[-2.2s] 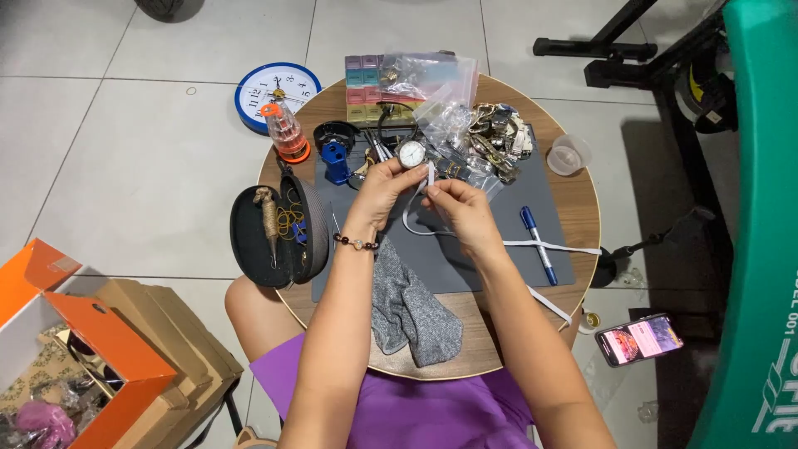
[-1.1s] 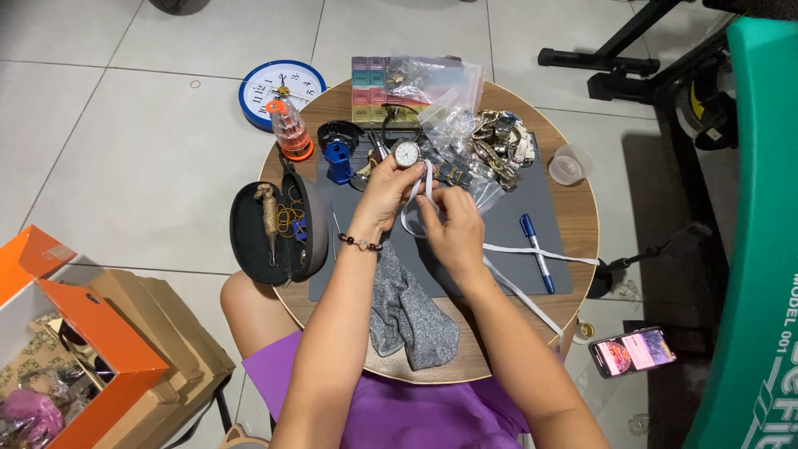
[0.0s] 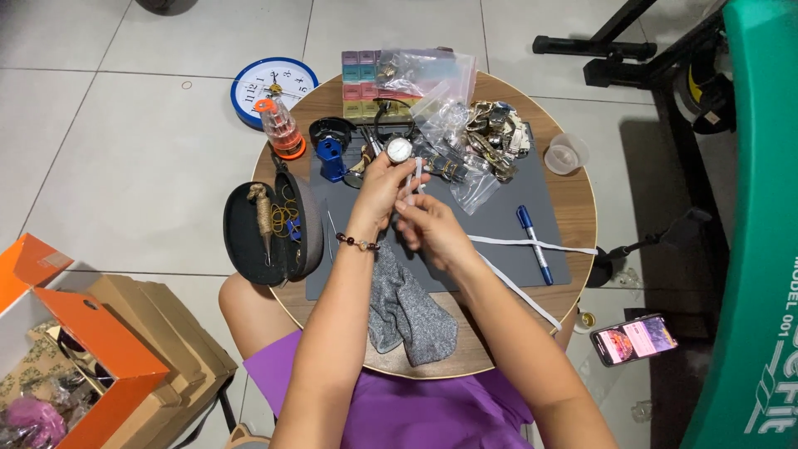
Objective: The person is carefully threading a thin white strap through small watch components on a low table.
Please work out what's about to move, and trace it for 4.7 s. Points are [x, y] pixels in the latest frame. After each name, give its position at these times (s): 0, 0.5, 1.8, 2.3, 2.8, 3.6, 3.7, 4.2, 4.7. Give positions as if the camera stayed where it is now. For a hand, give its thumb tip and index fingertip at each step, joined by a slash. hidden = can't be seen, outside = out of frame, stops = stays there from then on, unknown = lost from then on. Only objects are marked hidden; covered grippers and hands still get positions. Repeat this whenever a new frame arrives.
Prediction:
silver metal wristwatch: [399, 151] [417, 163] [407, 168] [411, 182] [411, 187] [410, 201] stops
thin white strap: [414, 185] [433, 222] [420, 227] [422, 226] [426, 230] [421, 235] stops
left hand: [412, 161]/[408, 154] [416, 179]/[418, 168] [409, 185]/[407, 190] [405, 190]/[401, 185] [410, 188]/[411, 186] [406, 178]/[407, 193] [407, 178]/[408, 192] [408, 182]/[407, 191] [414, 187]/[409, 198]
right hand: [399, 200]/[404, 203] [422, 197]/[431, 200] [420, 197]/[415, 203] [430, 190]/[422, 191] [430, 188]/[421, 191] [418, 203]/[412, 203] [414, 204]/[411, 204] [417, 203]/[408, 181] [420, 198]/[420, 190]

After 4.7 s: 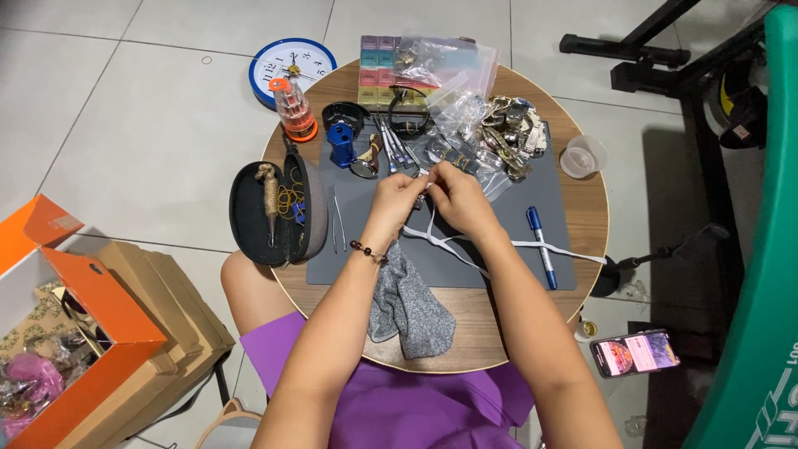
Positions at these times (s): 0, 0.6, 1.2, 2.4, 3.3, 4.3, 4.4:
silver metal wristwatch: [420, 195] [418, 190] [417, 187] [431, 186] [433, 181] [415, 167] [413, 165]
thin white strap: [430, 229] [429, 223] [425, 218] [452, 205] [449, 194] [423, 171] [423, 169]
left hand: [426, 179]/[420, 190] [422, 177]/[419, 174] [423, 181]/[423, 177] [424, 179]/[419, 188] [428, 181]/[423, 191] [405, 164]/[400, 174] [399, 166]/[402, 169]
right hand: [431, 190]/[431, 183] [430, 189]/[430, 180] [433, 181]/[432, 175] [461, 185]/[455, 169] [514, 141]/[516, 134] [541, 123]/[559, 130] [581, 93]/[589, 120]

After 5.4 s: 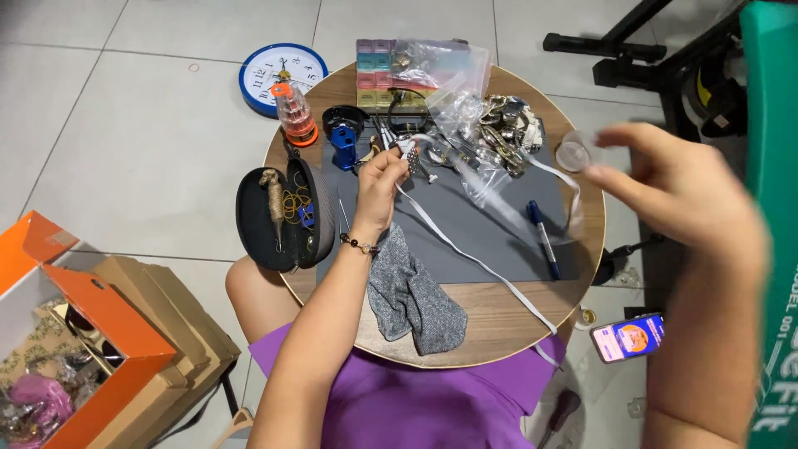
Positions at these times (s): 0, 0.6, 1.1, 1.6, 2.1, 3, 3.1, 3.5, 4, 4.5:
silver metal wristwatch: [410, 155] [419, 159] [417, 157] [437, 176] [417, 169] [426, 172] [422, 171] [422, 172] [403, 165] [423, 174]
thin white strap: [428, 217] [440, 212] [440, 208] [445, 203] [426, 199] [428, 201] [426, 201] [425, 201] [411, 200] [442, 199]
left hand: [404, 165]/[401, 176] [412, 163]/[408, 176] [414, 166]/[411, 180] [426, 164]/[431, 170] [413, 160]/[411, 168] [420, 159]/[418, 168] [417, 160]/[416, 169] [416, 159]/[416, 168] [400, 163]/[403, 159] [416, 174]/[423, 169]
right hand: [594, 180]/[604, 145] [441, 168]/[445, 179] [440, 166]/[439, 172] [453, 176]/[453, 179] [563, 240]/[565, 225] [621, 365]/[637, 335] [620, 363]/[634, 333] [621, 363]/[638, 335] [642, 273]/[641, 265] [444, 160]/[437, 147]

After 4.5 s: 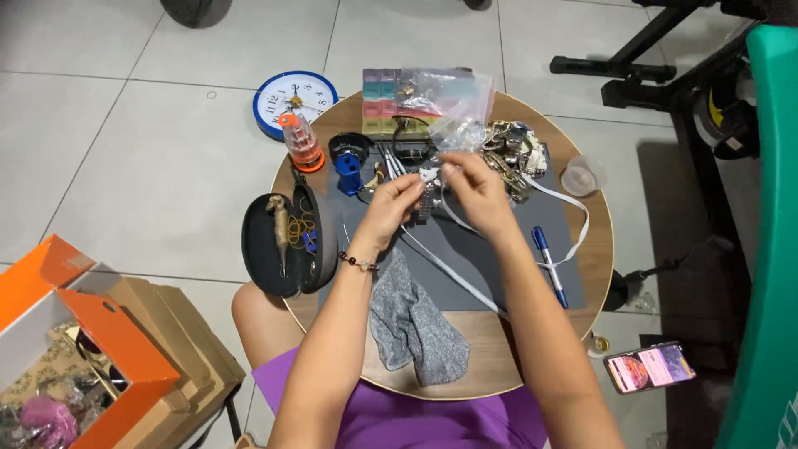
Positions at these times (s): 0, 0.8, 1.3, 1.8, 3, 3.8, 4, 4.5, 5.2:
silver metal wristwatch: [426, 185] [451, 181] [450, 192] [445, 189] [448, 192] [469, 179] [467, 193] [448, 183] [454, 182]
thin white strap: [445, 208] [463, 213] [462, 217] [457, 215] [449, 184] [471, 200] [468, 195] [449, 216] [438, 212]
left hand: [420, 184]/[427, 179] [447, 202]/[452, 189] [448, 205]/[453, 189] [447, 200]/[449, 184] [440, 191]/[440, 183] [468, 194]/[467, 192] [469, 193]/[466, 191] [439, 176]/[440, 178] [443, 180]/[445, 177]
right hand: [446, 171]/[439, 158] [466, 164]/[463, 180] [450, 174]/[457, 170] [451, 180]/[453, 168] [464, 189]/[462, 194] [472, 195]/[475, 201] [465, 198]/[469, 204] [458, 187]/[464, 201] [452, 202]/[456, 211]

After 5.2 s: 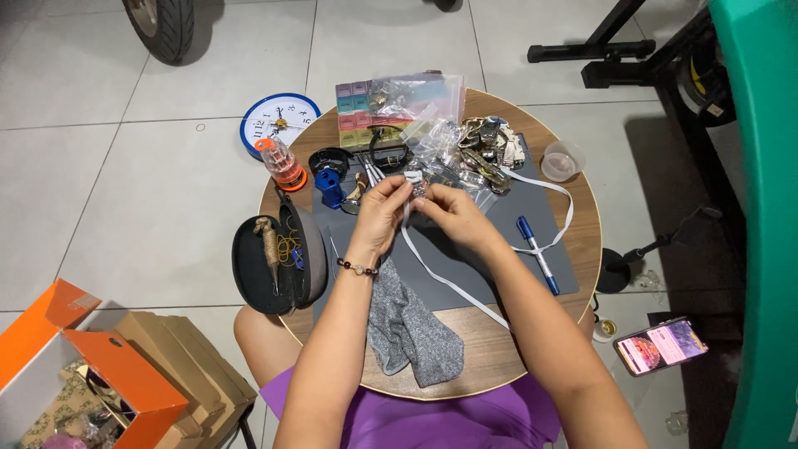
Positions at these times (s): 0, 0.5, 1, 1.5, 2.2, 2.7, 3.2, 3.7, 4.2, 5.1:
thin white strap: [407, 216] [406, 213] [405, 213] [404, 206] [414, 210] [425, 226] [423, 201] [420, 212] [420, 219] [425, 213]
left hand: [407, 184]/[409, 181] [410, 190]/[412, 191] [412, 193]/[413, 191] [407, 186]/[407, 185] [406, 186]/[407, 185] [405, 187]/[406, 189] [406, 189]/[408, 190] [413, 201]/[414, 195] [413, 202]/[416, 197] [415, 197]/[419, 191]
right hand: [418, 204]/[423, 212] [427, 210]/[437, 216] [427, 211]/[433, 218] [400, 219]/[420, 220] [428, 202]/[423, 205] [425, 197]/[418, 199] [414, 213]/[415, 199] [424, 206]/[421, 202] [428, 203]/[423, 200] [430, 202]/[425, 198]

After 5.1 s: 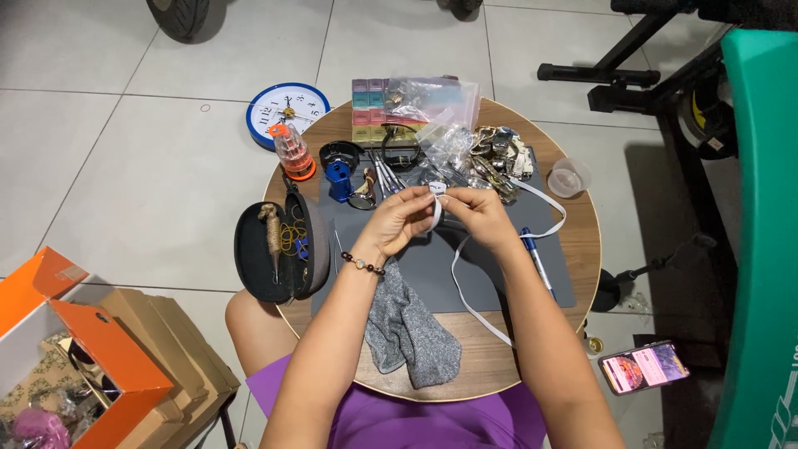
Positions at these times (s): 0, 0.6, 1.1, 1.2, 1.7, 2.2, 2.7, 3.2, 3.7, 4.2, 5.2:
silver metal wristwatch: [438, 191] [422, 183] [426, 181] [428, 183] [437, 189] [431, 193] [429, 184] [429, 182] [418, 182] [403, 175] [406, 156]
thin white strap: [436, 213] [418, 208] [422, 206] [427, 212] [436, 220] [438, 221] [434, 213] [435, 213] [435, 205] [438, 199] [436, 233]
left hand: [428, 197]/[432, 191] [418, 180]/[415, 178] [424, 183]/[420, 180] [429, 191]/[423, 180] [435, 207]/[433, 183] [429, 191]/[430, 187] [426, 188]/[426, 185] [420, 183]/[423, 183] [417, 183]/[416, 182] [405, 178]/[400, 180] [407, 164]/[410, 161]
right hand: [443, 202]/[438, 198] [421, 207]/[422, 206] [428, 199]/[426, 204] [436, 196]/[430, 203] [449, 185]/[447, 198] [445, 193]/[445, 207] [444, 193]/[441, 197] [448, 188]/[442, 191] [461, 189]/[457, 188] [514, 174]/[515, 169] [507, 328]/[476, 300]

